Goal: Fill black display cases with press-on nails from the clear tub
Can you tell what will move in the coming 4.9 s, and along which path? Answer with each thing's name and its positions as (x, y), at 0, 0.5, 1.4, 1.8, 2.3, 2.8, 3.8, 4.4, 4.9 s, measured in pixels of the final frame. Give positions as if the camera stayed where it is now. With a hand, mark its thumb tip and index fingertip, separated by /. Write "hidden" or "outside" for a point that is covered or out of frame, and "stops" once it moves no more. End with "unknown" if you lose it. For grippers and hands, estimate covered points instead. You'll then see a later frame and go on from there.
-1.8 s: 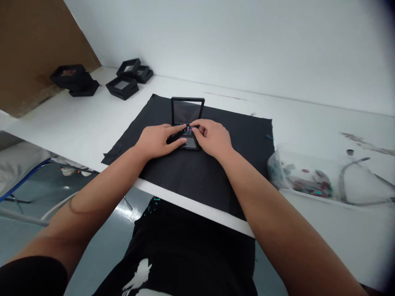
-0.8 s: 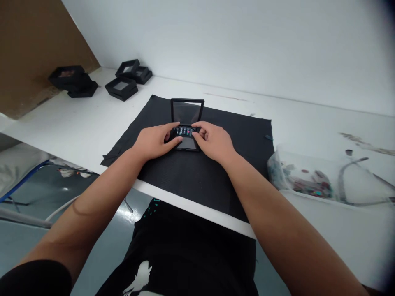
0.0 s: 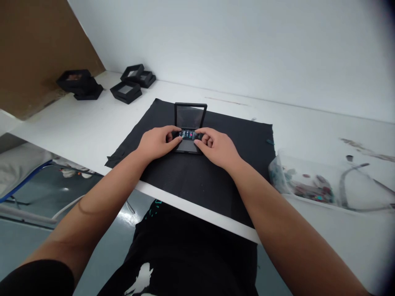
clear plastic tub of press-on nails: (307, 180) (307, 180) (333, 183) (310, 178) (308, 177) (307, 178) (306, 179) (311, 176) (311, 176)
left hand: (181, 138)/(180, 132) (182, 134)/(178, 128) (293, 188)/(291, 178) (273, 173)/(268, 173) (279, 177)/(277, 167) (279, 176)/(277, 167) (280, 177)/(278, 169) (289, 173)/(291, 173) (291, 175)/(300, 182)
right hand: (197, 142)/(194, 134) (199, 138)/(195, 130) (304, 165)/(307, 170) (284, 178)/(273, 180) (284, 177)/(276, 178) (288, 178)/(280, 178) (296, 173)/(285, 172) (297, 174)/(293, 174) (296, 174)/(293, 174)

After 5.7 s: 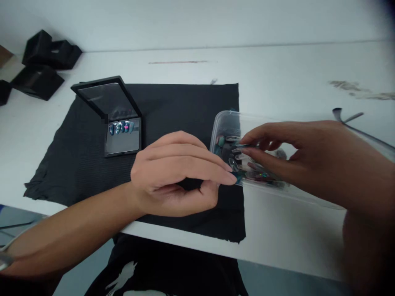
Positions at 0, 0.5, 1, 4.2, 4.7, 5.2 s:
clear plastic tub of press-on nails: (272, 156) (272, 156) (272, 156) hidden hidden (263, 147)
dark blue glossy press-on nail: hidden (213, 190) (223, 193) (109, 145) (112, 145) (109, 148)
left hand: (217, 167)/(233, 186) (227, 188)/(209, 191) (230, 193)/(220, 195) (110, 148)/(110, 143) (109, 148)/(113, 142) (105, 150)/(108, 143)

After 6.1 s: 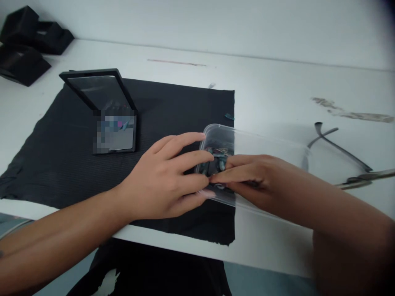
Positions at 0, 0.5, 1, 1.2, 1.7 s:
left hand: (209, 191)/(202, 183) (212, 196)/(204, 186) (222, 215)/(207, 187) (222, 211)/(206, 188) (221, 212)/(213, 188)
right hand: (224, 181)/(210, 190) (236, 188)/(212, 199) (230, 223)/(206, 196) (230, 217)/(211, 206) (233, 216)/(225, 208)

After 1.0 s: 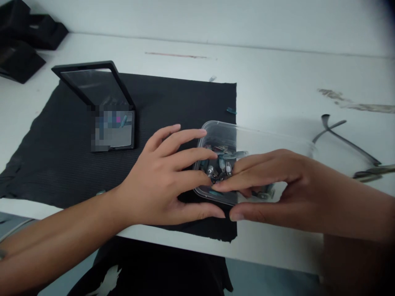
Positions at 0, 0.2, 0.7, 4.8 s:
clear plastic tub of press-on nails: (255, 167) (254, 167) (256, 166) (248, 176)
left hand: (223, 212)/(208, 184) (224, 208)/(207, 185) (223, 209)/(214, 185) (198, 192)/(207, 148)
right hand: (232, 220)/(207, 193) (233, 215)/(213, 203) (236, 214)/(227, 206) (221, 191)/(220, 188)

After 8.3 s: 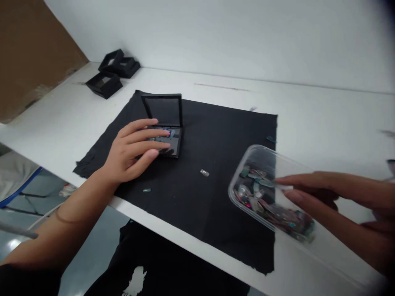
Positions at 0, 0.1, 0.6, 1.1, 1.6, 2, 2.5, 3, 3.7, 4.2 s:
clear plastic tub of press-on nails: (290, 206) (290, 206) (305, 198) (299, 198) (301, 201) (302, 201) (303, 202) (304, 204) (310, 207) (310, 207)
grey-blue press-on nail: hidden hidden hidden hidden hidden hidden hidden hidden (288, 200) (275, 223)
left hand: (155, 153)/(168, 149) (158, 155)/(175, 153) (263, 223)/(259, 206) (257, 228)/(259, 211) (254, 225)/(257, 211) (270, 249)/(257, 212) (268, 239)/(258, 216) (260, 224)/(259, 214) (266, 244)/(265, 230) (278, 236)/(277, 210)

